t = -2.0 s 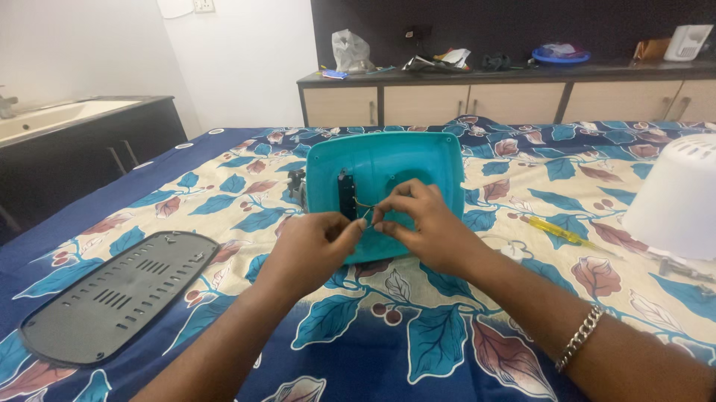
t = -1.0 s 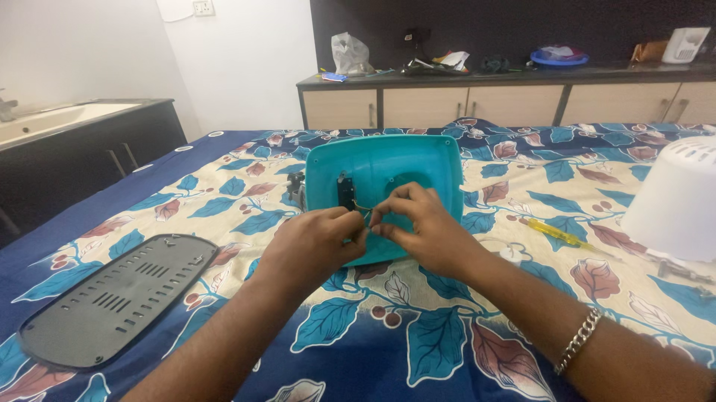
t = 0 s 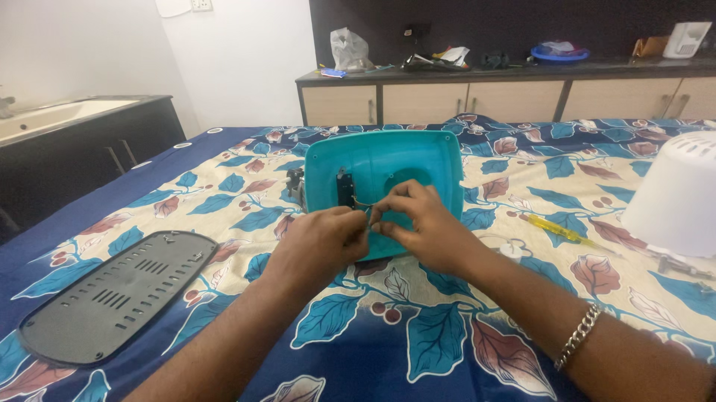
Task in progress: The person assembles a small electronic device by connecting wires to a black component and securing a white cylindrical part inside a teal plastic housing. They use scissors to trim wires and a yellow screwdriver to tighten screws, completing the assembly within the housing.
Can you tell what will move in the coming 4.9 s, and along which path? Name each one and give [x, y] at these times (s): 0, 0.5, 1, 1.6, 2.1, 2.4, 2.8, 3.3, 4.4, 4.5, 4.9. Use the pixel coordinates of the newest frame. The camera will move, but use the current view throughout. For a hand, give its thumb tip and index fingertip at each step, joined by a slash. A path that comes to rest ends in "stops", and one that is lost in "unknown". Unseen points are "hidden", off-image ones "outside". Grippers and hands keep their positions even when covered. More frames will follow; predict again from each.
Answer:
left hand: [362, 238]/[351, 242] [352, 225]/[365, 245] [355, 221]/[367, 237] [362, 239]/[349, 238] [359, 223]/[371, 235] [366, 223]/[372, 235] [363, 232]/[354, 233] [334, 229]/[322, 221] [341, 220]/[335, 217] [340, 216]/[336, 213] [342, 224]/[338, 219]
right hand: [378, 231]/[375, 222] [378, 229]/[376, 222] [378, 228]/[374, 219] [376, 235]/[373, 224] [378, 227]/[374, 219] [378, 226]/[374, 218] [377, 233]/[376, 224] [521, 196]/[524, 181] [523, 250]/[520, 245] [521, 251]/[520, 248] [517, 247]/[509, 231]

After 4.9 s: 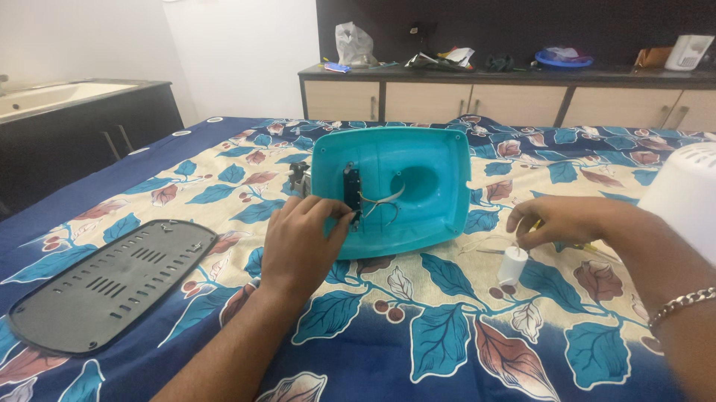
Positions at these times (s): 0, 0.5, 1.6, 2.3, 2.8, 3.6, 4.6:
small metal scissors: [503, 251] [509, 246] [511, 236] [351, 231] [357, 225] stops
right hand: [522, 249]/[514, 232] [533, 265]/[521, 243] [534, 241]/[528, 228] [360, 228]/[349, 259] [363, 217]/[365, 252] [378, 200]/[378, 236] [361, 227]/[375, 248]

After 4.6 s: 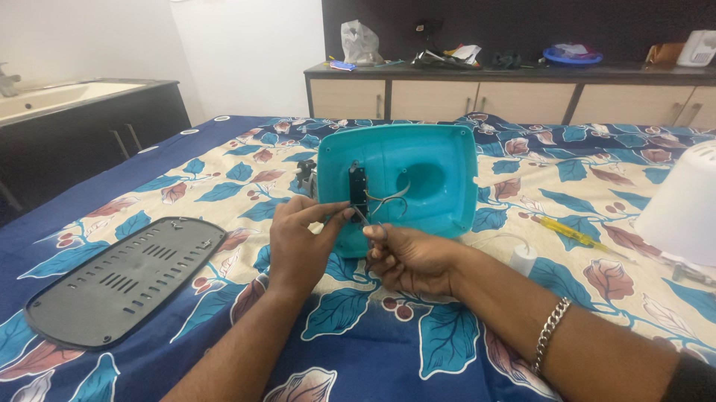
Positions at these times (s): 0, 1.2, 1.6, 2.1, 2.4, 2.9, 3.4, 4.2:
small metal scissors: [366, 222] [364, 222] [363, 224] [366, 229] [370, 227] [365, 230] [407, 161] [406, 203]
left hand: [348, 215]/[344, 202] [347, 214]/[344, 211] [347, 216]/[346, 213] [345, 214]/[344, 211] [345, 217]/[344, 212] [348, 227]/[346, 208] [379, 207]/[374, 199] [385, 196]/[384, 189]
right hand: [369, 225]/[382, 247] [363, 217]/[380, 248] [362, 227]/[380, 255] [362, 244]/[382, 258] [378, 249]/[400, 253] [372, 259]/[390, 260] [402, 182]/[407, 183] [404, 223]/[425, 225]

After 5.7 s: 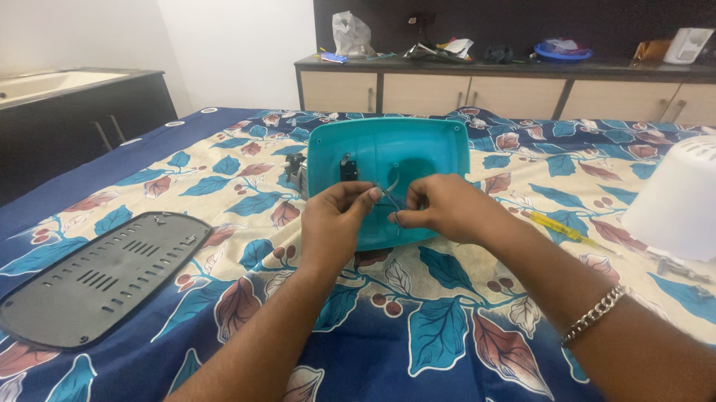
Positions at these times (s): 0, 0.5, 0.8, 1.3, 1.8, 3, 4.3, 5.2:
small metal scissors: [393, 202] [389, 202] [384, 202] [375, 212] [374, 205] [383, 200] [381, 197] [379, 205]
right hand: [394, 224]/[418, 220] [395, 223]/[414, 213] [384, 224]/[410, 218] [375, 223]/[395, 226] [370, 221]/[390, 236] [379, 220]/[407, 228] [374, 225]/[400, 235] [375, 223]/[405, 235]

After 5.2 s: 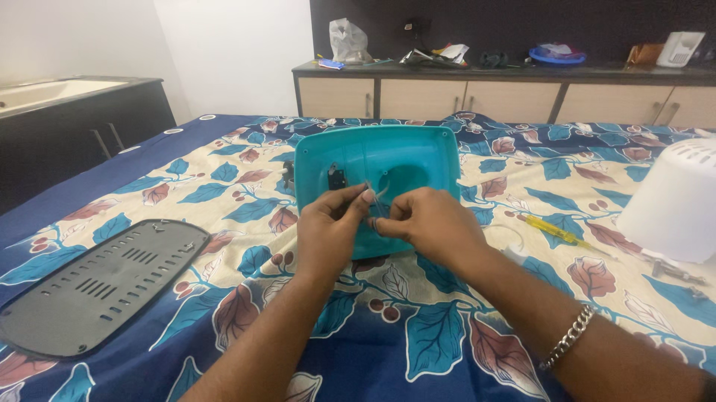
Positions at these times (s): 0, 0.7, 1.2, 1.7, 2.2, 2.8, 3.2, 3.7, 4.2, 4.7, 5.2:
teal plastic housing: [377, 190] [377, 190] [377, 190] [377, 190] [377, 190] [377, 190] [377, 190] [377, 190] [389, 189] [396, 188] [396, 190]
small metal scissors: [377, 210] [389, 192] [462, 216] [513, 232] stops
black switch component: [337, 180] [337, 180] [337, 180] [337, 180] [337, 180] [337, 180] [337, 180] [337, 180] [337, 180] [337, 180] [358, 192]
thin wires: [379, 194] [381, 198] [382, 201] [380, 202] [382, 199] [365, 209] [361, 207] [364, 205] [365, 206] [374, 206] [375, 205]
left hand: [369, 197]/[365, 190] [373, 195]/[373, 194] [369, 196]/[365, 189] [364, 194]/[358, 189] [363, 192]/[356, 185] [349, 205]/[346, 200] [344, 208]/[343, 201] [355, 207]/[351, 200] [310, 181]/[298, 149] [325, 187]/[318, 157] [361, 211]/[342, 164]
right hand: [374, 227]/[404, 239] [381, 210]/[400, 227] [444, 171]/[457, 170] [524, 244]/[527, 238] [491, 179]/[492, 175] [375, 220]/[375, 217] [368, 221]/[368, 200] [365, 207]/[367, 200] [364, 188]/[366, 188] [373, 184]/[378, 190] [373, 188]/[372, 181]

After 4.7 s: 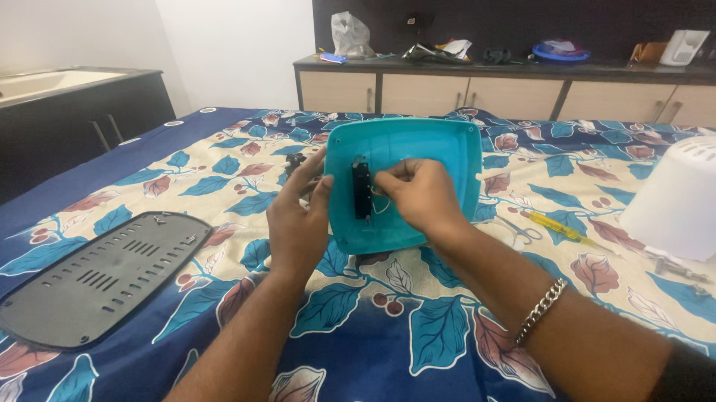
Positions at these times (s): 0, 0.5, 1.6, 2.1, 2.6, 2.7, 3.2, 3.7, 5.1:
black switch component: [361, 190] [368, 186] [372, 190] [375, 210] [356, 200] stops
left hand: [328, 181]/[322, 150] [365, 206]/[347, 158] [371, 204]/[350, 193] [376, 216]/[341, 185] [356, 203]/[339, 178] [347, 198]/[336, 183] [359, 203]/[348, 180] [359, 206]/[347, 178] [359, 213]/[349, 181]
right hand: [377, 179]/[382, 185] [378, 183]/[376, 176] [392, 173]/[388, 165] [401, 196]/[395, 191] [392, 196]/[384, 192] [386, 200]/[380, 191] [381, 192]/[378, 186] [373, 189]/[366, 182] [374, 193]/[401, 198]

